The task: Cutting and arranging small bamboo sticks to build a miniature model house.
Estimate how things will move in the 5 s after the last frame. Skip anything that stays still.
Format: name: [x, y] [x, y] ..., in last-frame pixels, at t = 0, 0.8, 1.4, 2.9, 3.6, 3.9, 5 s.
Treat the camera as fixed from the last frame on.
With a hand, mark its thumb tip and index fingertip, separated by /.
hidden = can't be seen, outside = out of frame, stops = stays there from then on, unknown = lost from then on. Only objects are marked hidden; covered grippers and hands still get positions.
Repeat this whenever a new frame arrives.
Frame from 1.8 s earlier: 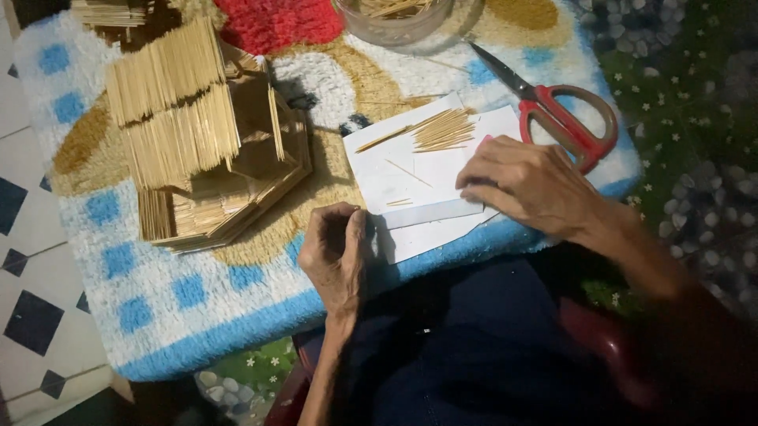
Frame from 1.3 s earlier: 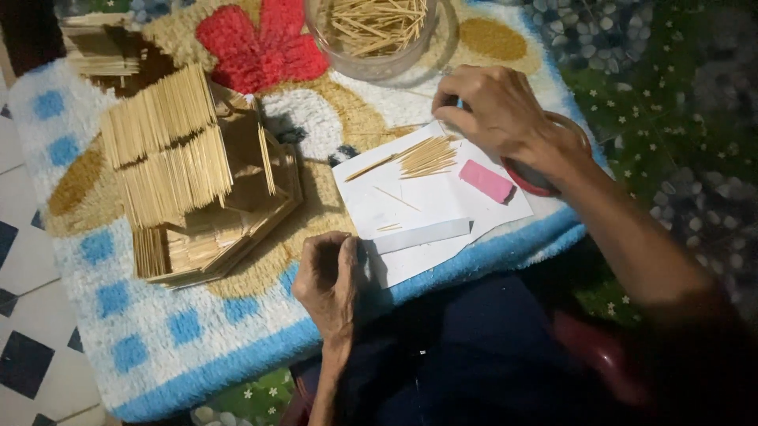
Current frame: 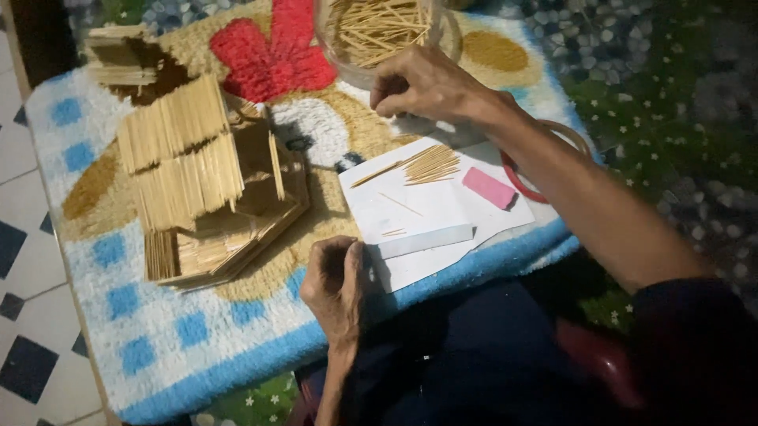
small bunch of short bamboo sticks: hidden hidden [375, 263] [355, 304] [359, 305] stops
left hand: [357, 245]/[356, 250] [346, 247]/[347, 250] [340, 254]/[338, 253] [344, 307]/[348, 303] [350, 310]/[352, 304] [348, 305]/[351, 305] [344, 307]/[350, 310]
right hand: [380, 102]/[381, 105] [404, 148]/[403, 147] [416, 227]/[412, 225] [369, 307]/[365, 305] [373, 313]/[373, 309] [371, 320]/[368, 305] [370, 317]/[359, 310]

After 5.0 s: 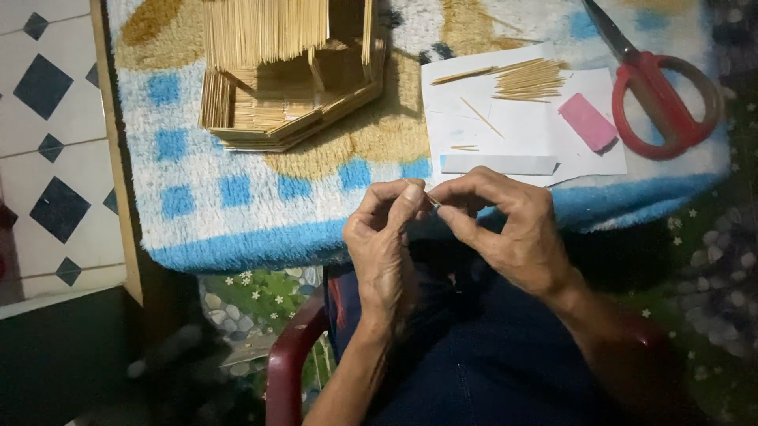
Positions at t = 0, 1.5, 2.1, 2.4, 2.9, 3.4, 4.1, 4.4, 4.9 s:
small bunch of short bamboo sticks: [430, 199] [423, 192] [480, 225] [476, 241] [483, 254] [500, 265] [490, 254] [475, 235] [470, 236]
left hand: [416, 190]/[419, 198] [417, 195]/[418, 198] [470, 233]/[460, 230] [478, 256]/[473, 254] [495, 273]/[490, 265] [508, 278]/[499, 274] [503, 268]/[497, 268] [480, 250]/[474, 243] [466, 248]/[463, 246]
right hand: [439, 209]/[431, 198] [433, 207]/[434, 195] [496, 226]/[503, 228] [511, 221]/[508, 201] [509, 241]/[504, 233] [501, 257]/[504, 251] [497, 251]/[498, 247] [532, 201]/[529, 190] [474, 229]/[473, 216]

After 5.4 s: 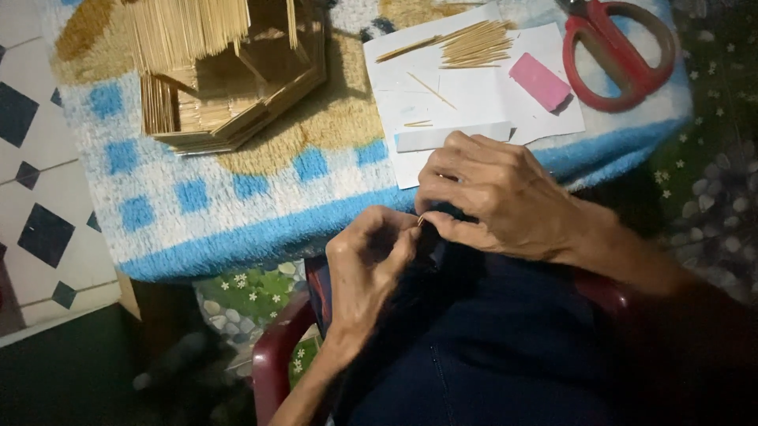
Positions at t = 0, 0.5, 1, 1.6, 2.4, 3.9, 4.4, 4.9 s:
small bunch of short bamboo sticks: [420, 220] [416, 217] [415, 215] [403, 217] [387, 220] [358, 205] [337, 202] [373, 218]
left hand: [414, 228]/[416, 237] [407, 224]/[400, 238] [406, 223]/[403, 238] [396, 237]/[398, 236] [364, 219]/[367, 234] [365, 210]/[364, 202] [344, 205]/[342, 202] [370, 220]/[368, 218]
right hand: [423, 213]/[426, 206] [423, 207]/[430, 217] [425, 202]/[429, 217] [418, 218]/[422, 209] [393, 210]/[402, 214] [371, 223]/[379, 217] [396, 205]/[402, 204] [389, 213]/[385, 220]

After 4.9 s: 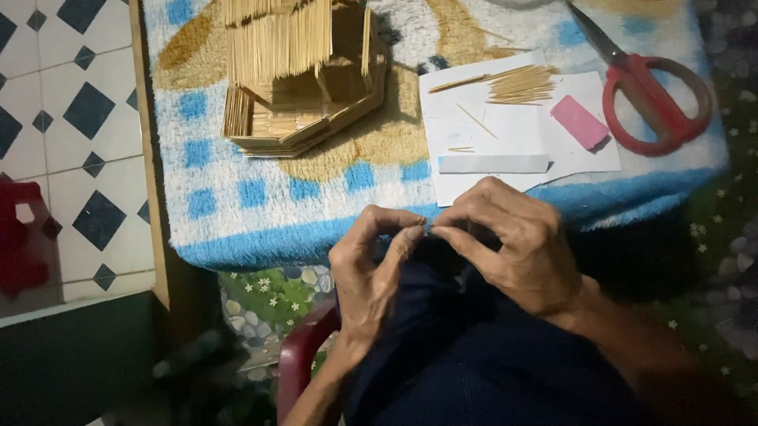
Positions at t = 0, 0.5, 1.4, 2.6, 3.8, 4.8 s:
small bunch of short bamboo sticks: [423, 222] [428, 225] [442, 231] [431, 225] [430, 224] [426, 230]
left hand: [420, 224]/[419, 222] [434, 231]/[430, 229] [444, 238]/[442, 237] [431, 234]/[431, 233] [428, 231]/[432, 234] [425, 233]/[428, 245]
right hand: [439, 219]/[435, 224] [439, 227]/[441, 226] [494, 226]/[488, 229] [434, 228]/[441, 218] [432, 224]/[431, 216] [429, 225]/[437, 224]

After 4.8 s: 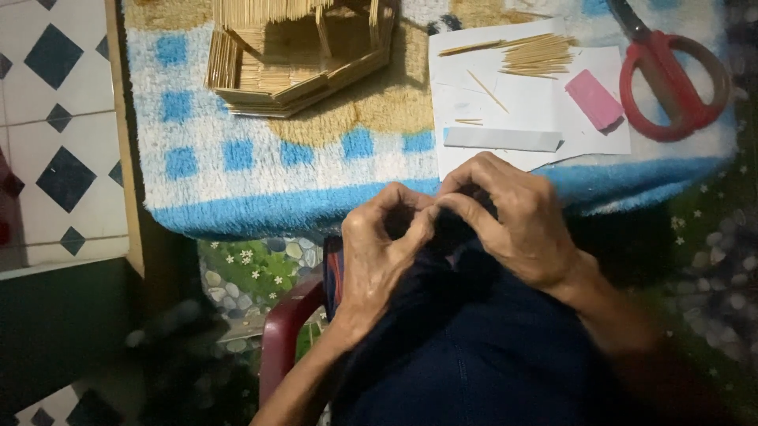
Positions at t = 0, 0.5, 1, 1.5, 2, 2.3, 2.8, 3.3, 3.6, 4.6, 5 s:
red-handled scissors: [655, 59] [655, 59] [655, 59] [655, 59] [655, 59] [655, 59] [655, 59] [655, 59] [655, 59] [672, 178] [549, 217]
small bunch of short bamboo sticks: [435, 202] [423, 194] [421, 190] [435, 200] [441, 203] [437, 204] [437, 206] [442, 212] [443, 206] [446, 190] [456, 209]
left hand: [434, 204]/[436, 218] [446, 203]/[433, 191] [423, 189]/[420, 192] [452, 206]/[440, 211] [447, 212]/[439, 224] [443, 211]/[434, 226] [444, 211]/[438, 226] [452, 223]/[446, 234] [462, 216]/[455, 219] [447, 198]/[444, 196] [459, 218]/[454, 215]
right hand: [439, 197]/[448, 196] [442, 184]/[440, 193] [426, 198]/[432, 195] [451, 192]/[449, 177] [446, 238]/[433, 186] [439, 244]/[432, 183] [445, 242]/[431, 180] [444, 215]/[450, 208] [463, 192]/[465, 188] [643, 178]/[653, 131] [531, 272]/[556, 203]

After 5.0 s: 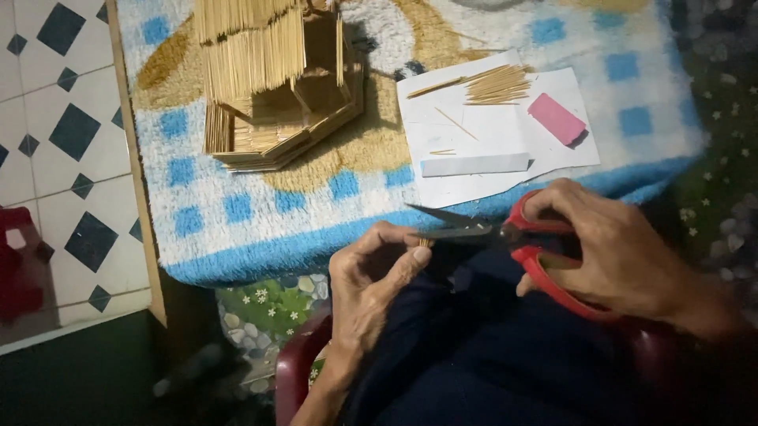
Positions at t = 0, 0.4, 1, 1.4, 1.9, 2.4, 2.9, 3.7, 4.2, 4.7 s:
red-handled scissors: [521, 237] [508, 255] [499, 262] [501, 270] [503, 270] [505, 260] [505, 266] [621, 77] [617, 90] [617, 90]
small bunch of short bamboo sticks: [425, 243] [442, 253] [449, 257] [452, 268] [454, 280] [438, 258] [444, 260] [415, 235] [424, 235] [454, 249]
left hand: [428, 251]/[426, 248] [429, 267]/[435, 266] [432, 271]/[439, 269] [432, 278]/[442, 274] [447, 287]/[423, 268] [437, 268]/[439, 261] [439, 267]/[445, 266] [414, 241]/[411, 236] [423, 244]/[418, 246] [448, 249]/[442, 249]
right hand: [513, 290]/[525, 223] [502, 307]/[515, 240] [477, 323]/[506, 250] [475, 300]/[508, 258] [483, 295]/[522, 273] [495, 323]/[514, 245] [488, 313]/[520, 257] [611, 104]/[641, 74] [456, 250]/[446, 219] [454, 252]/[458, 253]

